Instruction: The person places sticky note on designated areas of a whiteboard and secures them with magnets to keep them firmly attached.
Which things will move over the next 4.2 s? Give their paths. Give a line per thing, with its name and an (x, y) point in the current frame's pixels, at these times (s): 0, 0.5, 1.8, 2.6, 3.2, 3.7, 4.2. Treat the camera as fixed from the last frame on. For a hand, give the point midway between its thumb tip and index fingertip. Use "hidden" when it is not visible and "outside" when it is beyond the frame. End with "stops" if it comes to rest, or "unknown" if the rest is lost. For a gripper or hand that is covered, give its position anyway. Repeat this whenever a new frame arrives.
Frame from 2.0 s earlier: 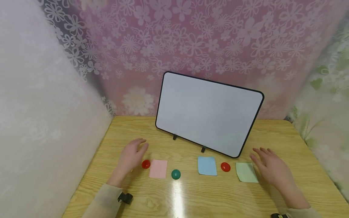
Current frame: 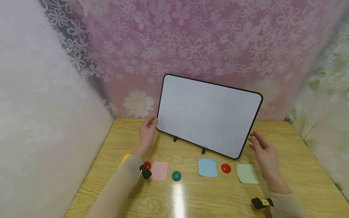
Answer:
right hand: (255, 134) (251, 135) (249, 138) (248, 139) (248, 133) (246, 130) (246, 128)

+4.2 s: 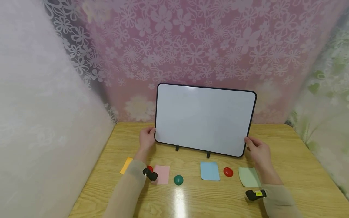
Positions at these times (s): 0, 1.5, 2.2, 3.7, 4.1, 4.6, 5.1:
left hand: (159, 128) (158, 132) (158, 132) (153, 126) (155, 128) (154, 138) (149, 146)
right hand: (248, 137) (246, 130) (247, 130) (253, 124) (253, 124) (254, 131) (252, 141)

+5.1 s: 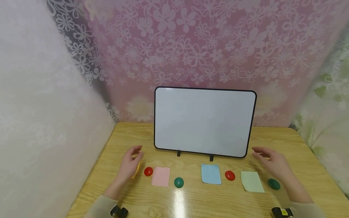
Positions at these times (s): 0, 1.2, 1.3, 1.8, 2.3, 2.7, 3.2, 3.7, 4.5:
orange sticky note: (137, 170) (137, 170) (137, 170) (137, 170) (137, 170) (131, 166) (130, 167) (130, 166) (126, 167)
left hand: (147, 149) (132, 157) (131, 157) (131, 161) (132, 161) (132, 161) stops
right hand: (255, 150) (268, 170) (269, 171) (270, 178) (272, 183) (273, 184) stops

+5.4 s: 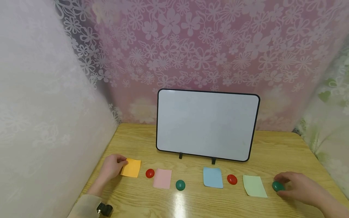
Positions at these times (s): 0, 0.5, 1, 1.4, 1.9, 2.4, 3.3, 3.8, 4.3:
orange sticky note: (131, 168) (131, 168) (132, 167) (132, 166) (133, 163) (135, 160) (141, 157) (148, 154) (155, 152)
round green magnet: (279, 187) (276, 185) (276, 184) (274, 183) (272, 180) (268, 177) (261, 171) (255, 165) (249, 162)
left hand: (131, 161) (131, 161) (131, 161) (132, 160) (131, 158) (133, 155) (138, 152) (146, 149) (152, 146)
right hand: (278, 186) (276, 184) (275, 184) (274, 183) (272, 181) (267, 178) (261, 172) (256, 165) (251, 163)

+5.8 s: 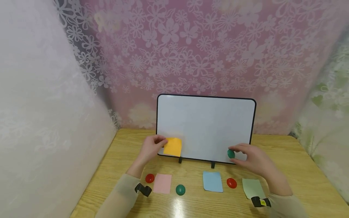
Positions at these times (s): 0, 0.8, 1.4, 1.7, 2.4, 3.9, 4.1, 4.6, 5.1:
orange sticky note: (173, 147) (175, 142) (177, 142) (177, 139) (180, 132) (176, 119) (176, 117) (176, 115) (175, 115)
round green magnet: (231, 154) (221, 146) (210, 141) (205, 138) (200, 128) (183, 114) (182, 112) (179, 109) (178, 108)
left hand: (171, 141) (173, 136) (176, 136) (176, 133) (178, 127) (175, 113) (175, 111) (174, 109) (174, 109)
right hand: (233, 155) (223, 147) (213, 142) (208, 139) (201, 129) (186, 115) (185, 112) (183, 110) (181, 109)

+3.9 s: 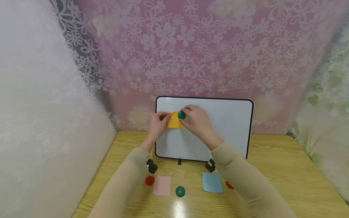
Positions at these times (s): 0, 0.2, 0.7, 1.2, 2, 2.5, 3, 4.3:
round green magnet: (182, 115) (181, 113) (178, 110) stops
left hand: (174, 115) (174, 113) (173, 110) (173, 110) (173, 110) (172, 110) (170, 115) (175, 150)
right hand: (184, 116) (184, 114) (181, 111) (180, 110) (180, 109) (179, 109) (183, 115) (194, 144)

